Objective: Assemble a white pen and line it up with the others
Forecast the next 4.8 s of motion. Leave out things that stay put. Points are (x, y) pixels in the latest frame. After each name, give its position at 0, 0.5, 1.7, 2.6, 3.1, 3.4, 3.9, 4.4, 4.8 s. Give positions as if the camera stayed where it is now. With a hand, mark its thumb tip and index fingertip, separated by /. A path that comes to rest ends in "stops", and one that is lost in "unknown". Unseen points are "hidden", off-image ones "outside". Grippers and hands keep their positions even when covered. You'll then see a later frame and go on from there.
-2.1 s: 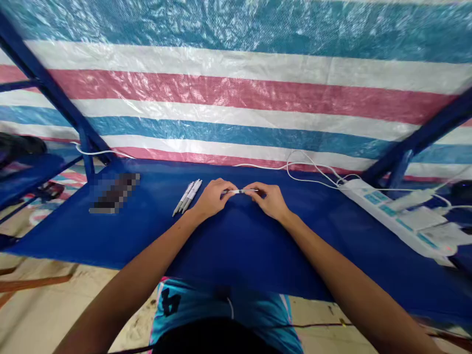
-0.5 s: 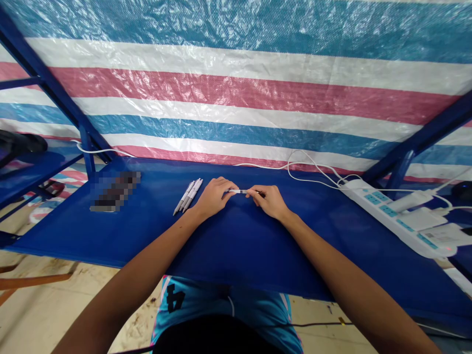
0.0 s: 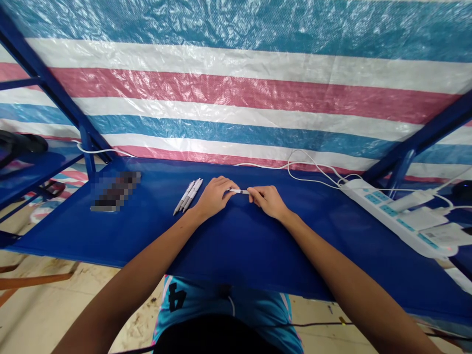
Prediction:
right hand: (245, 187)/(250, 205) (246, 186)/(249, 206) (244, 190)/(244, 193) (244, 188)/(248, 203) (245, 187)/(245, 195) (245, 188)/(246, 190) (244, 190)/(244, 192) (242, 196)/(242, 197) (246, 194)/(245, 193)

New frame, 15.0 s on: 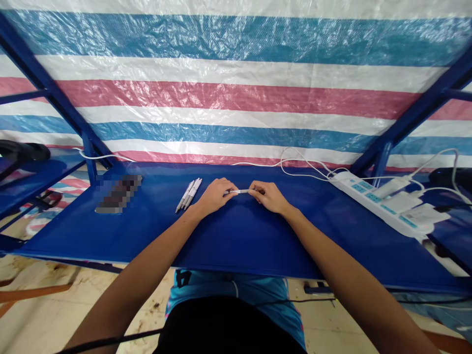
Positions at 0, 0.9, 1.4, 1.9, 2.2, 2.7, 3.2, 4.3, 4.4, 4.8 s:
white pen: (239, 192) (236, 187) (236, 188) (237, 187) (237, 188) (233, 182) (213, 171) (197, 181) stops
left hand: (236, 192)/(238, 194) (232, 187)/(234, 191) (234, 189)/(236, 193) (236, 189)/(237, 191) (236, 189)/(237, 191) (233, 181)/(232, 181) (204, 157)/(205, 166) (180, 164)/(183, 178) stops
right hand: (246, 191)/(251, 197) (247, 184)/(247, 189) (247, 185)/(249, 192) (248, 184)/(256, 195) (249, 186)/(258, 196) (247, 181)/(249, 193) (245, 186)/(245, 195) (243, 190)/(246, 199) stops

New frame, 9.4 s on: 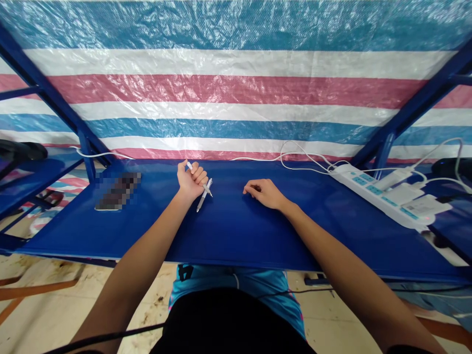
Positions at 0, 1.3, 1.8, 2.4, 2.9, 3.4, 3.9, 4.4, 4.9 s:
white pen: (200, 179) (201, 180) (201, 180) (201, 181) (201, 181) (201, 180) (201, 181) (202, 180) (209, 187)
left hand: (188, 161)/(187, 174) (190, 160)/(188, 173) (189, 160)/(188, 174) (190, 160)/(188, 174) (190, 162)/(189, 174) (190, 159)/(189, 174) (188, 161)/(187, 174) (186, 159)/(187, 174) (218, 160)/(214, 176)

